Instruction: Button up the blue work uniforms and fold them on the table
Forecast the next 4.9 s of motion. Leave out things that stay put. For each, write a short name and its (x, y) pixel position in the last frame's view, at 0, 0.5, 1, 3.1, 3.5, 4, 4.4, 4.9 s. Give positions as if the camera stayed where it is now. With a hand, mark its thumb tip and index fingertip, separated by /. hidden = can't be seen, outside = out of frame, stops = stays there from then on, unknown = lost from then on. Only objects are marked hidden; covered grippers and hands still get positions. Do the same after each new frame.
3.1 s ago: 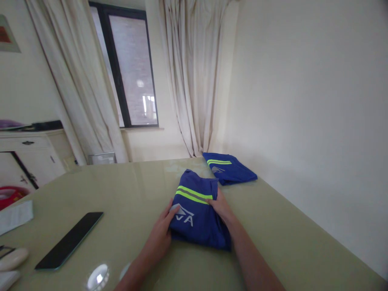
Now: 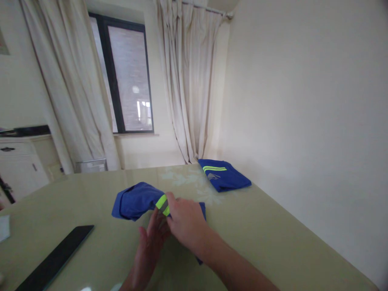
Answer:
blue work shirt with neon reflective stripes: (159, 207) (225, 156) (224, 170) (199, 215) (202, 213) (182, 214) (181, 215) (179, 222)
right hand: (168, 220)/(167, 200) (221, 138)/(222, 135) (194, 195)/(193, 187) (176, 264)/(164, 256) (176, 260)/(167, 248) (185, 233)/(183, 219) (188, 234)/(185, 226) (219, 200)/(219, 196)

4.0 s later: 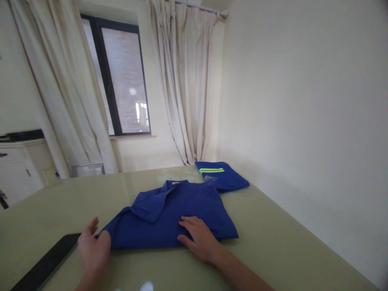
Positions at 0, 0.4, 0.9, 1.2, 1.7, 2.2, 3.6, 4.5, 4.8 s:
blue work shirt with neon reflective stripes: (176, 218) (175, 219) (173, 226) (173, 227) (175, 227) (169, 230) (168, 236) (167, 236) (166, 239)
left hand: (107, 227)/(98, 216) (140, 226)/(139, 212) (141, 226)/(143, 218) (146, 227)/(147, 226) (126, 215)/(137, 220) (156, 254)/(155, 243) (157, 243)/(159, 224) (154, 256)/(158, 232) (162, 244)/(165, 232)
right hand: (179, 238)/(178, 223) (181, 240)/(179, 231) (215, 202)/(216, 198) (220, 206)/(215, 197) (219, 200)/(216, 196) (202, 225)/(196, 204) (191, 261)/(187, 232) (196, 246)/(193, 218) (199, 255)/(197, 231)

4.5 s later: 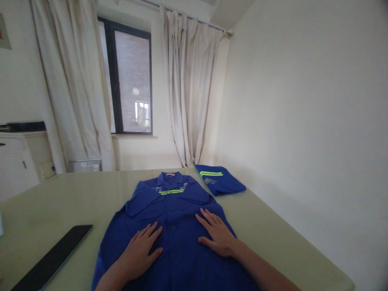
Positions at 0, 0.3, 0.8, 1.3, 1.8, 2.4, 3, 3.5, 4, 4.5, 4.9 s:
blue work shirt with neon reflective stripes: (172, 230) (173, 233) (176, 232) (179, 228) (179, 230) (176, 224) (171, 216) (169, 211) (171, 213) stops
left hand: (159, 248)/(162, 227) (167, 237)/(169, 227) (181, 257)/(183, 233) (148, 222)/(147, 214) (131, 208)/(123, 203) (163, 258)/(167, 237) (182, 248)/(182, 224) (157, 220)/(164, 217) (159, 251)/(166, 251) (168, 248)/(166, 249) (171, 232)/(167, 236)
right hand: (199, 239)/(196, 215) (202, 247)/(199, 227) (195, 211)/(193, 206) (218, 188)/(220, 182) (191, 231)/(189, 217) (185, 219)/(185, 207) (189, 193)/(187, 189) (163, 258)/(168, 244) (173, 250)/(173, 245) (171, 257)/(173, 249) (178, 246)/(175, 244)

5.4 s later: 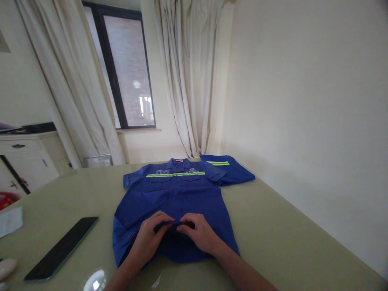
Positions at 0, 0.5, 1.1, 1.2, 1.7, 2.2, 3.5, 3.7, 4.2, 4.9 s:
left hand: (171, 224)/(175, 224) (174, 230)/(174, 228) (177, 229)/(175, 231) (175, 227)/(175, 227) (176, 225)/(176, 227) (172, 219)/(176, 217) (175, 227)/(178, 226) (173, 228)/(179, 228) (180, 232)/(179, 226) (180, 230)/(175, 231)
right hand: (177, 229)/(178, 232) (181, 226)/(179, 229) (178, 226)/(179, 232) (177, 224)/(180, 230) (180, 228)/(180, 229) (183, 228)/(179, 227) (182, 235)/(180, 234) (183, 235)/(179, 235) (181, 233)/(179, 234) (177, 235)/(179, 235)

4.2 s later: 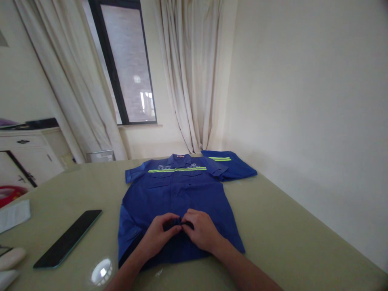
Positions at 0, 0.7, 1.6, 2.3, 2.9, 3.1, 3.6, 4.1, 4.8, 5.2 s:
left hand: (181, 226)/(181, 220) (182, 224)/(177, 224) (177, 225)/(180, 218) (178, 222)/(180, 218) (179, 227)/(178, 218) (177, 223)/(176, 216) (176, 219)/(174, 214) (175, 221)/(174, 211) (179, 219)/(178, 216) (179, 215)/(176, 221)
right hand: (183, 226)/(181, 227) (179, 228)/(181, 228) (180, 230)/(182, 228) (180, 226)/(182, 230) (180, 226)/(187, 230) (180, 223)/(187, 227) (176, 227)/(191, 230) (177, 231)/(185, 235) (179, 224)/(185, 231) (176, 229)/(182, 232)

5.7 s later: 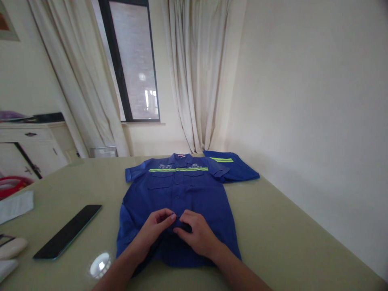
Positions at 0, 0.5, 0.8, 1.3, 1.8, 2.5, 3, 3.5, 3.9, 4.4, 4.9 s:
blue work shirt with neon reflective stripes: (177, 204) (177, 204) (177, 204) (177, 204) (175, 209) (176, 208) (175, 210) (176, 210) (178, 209) (178, 214) (178, 209)
left hand: (178, 216)/(176, 219) (179, 218)/(178, 220) (179, 217)/(175, 221) (178, 215)/(174, 220) (166, 223)/(165, 219) (174, 214)/(175, 208) (176, 210)/(173, 206) (175, 210)/(175, 216) (175, 211)/(180, 213) (182, 229)/(182, 238) (179, 200)/(175, 207)
right hand: (175, 230)/(181, 232) (180, 233)/(180, 230) (178, 233)/(179, 229) (179, 229)/(181, 229) (191, 211)/(192, 218) (177, 221)/(176, 222) (178, 214)/(177, 218) (176, 215)/(176, 219) (180, 210)/(181, 211) (178, 214)/(179, 209) (181, 205)/(181, 208)

